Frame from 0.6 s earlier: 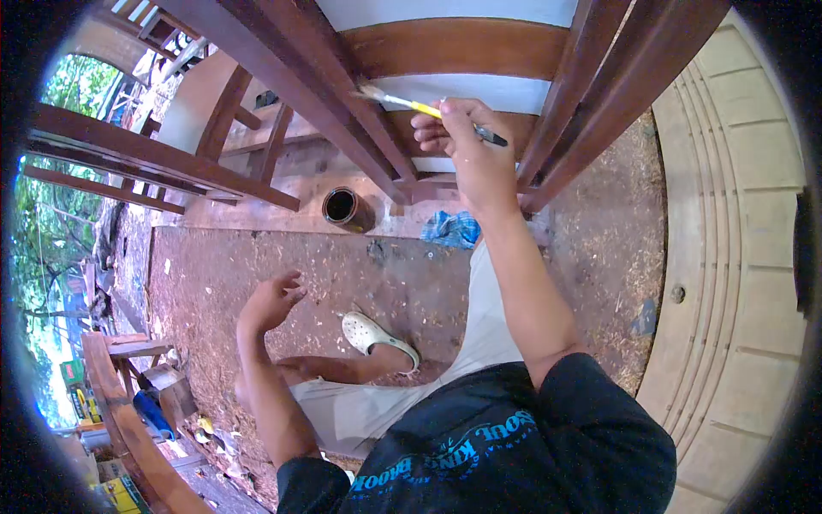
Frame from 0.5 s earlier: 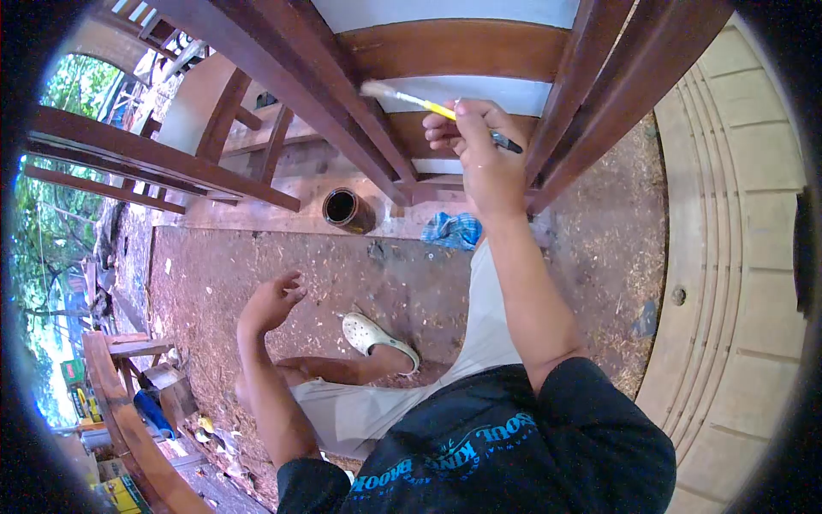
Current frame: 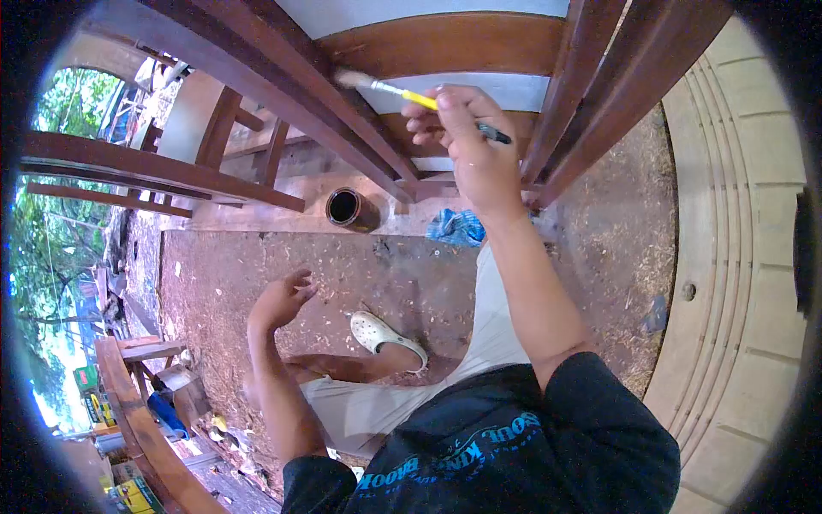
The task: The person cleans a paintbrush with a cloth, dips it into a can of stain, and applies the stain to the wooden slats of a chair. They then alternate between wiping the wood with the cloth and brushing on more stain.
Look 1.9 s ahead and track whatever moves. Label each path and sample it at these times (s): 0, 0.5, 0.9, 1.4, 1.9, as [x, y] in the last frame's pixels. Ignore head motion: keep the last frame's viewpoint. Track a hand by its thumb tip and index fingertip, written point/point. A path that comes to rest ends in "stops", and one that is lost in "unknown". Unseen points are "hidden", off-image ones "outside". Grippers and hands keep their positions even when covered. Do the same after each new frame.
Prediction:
yellow-handled paintbrush: [423, 102] [436, 109] [407, 66] [354, 45] [350, 47]
right hand: [445, 98]/[428, 106] [453, 101]/[439, 105] [444, 65]/[422, 61] [394, 38]/[378, 37] [384, 40]/[374, 37]

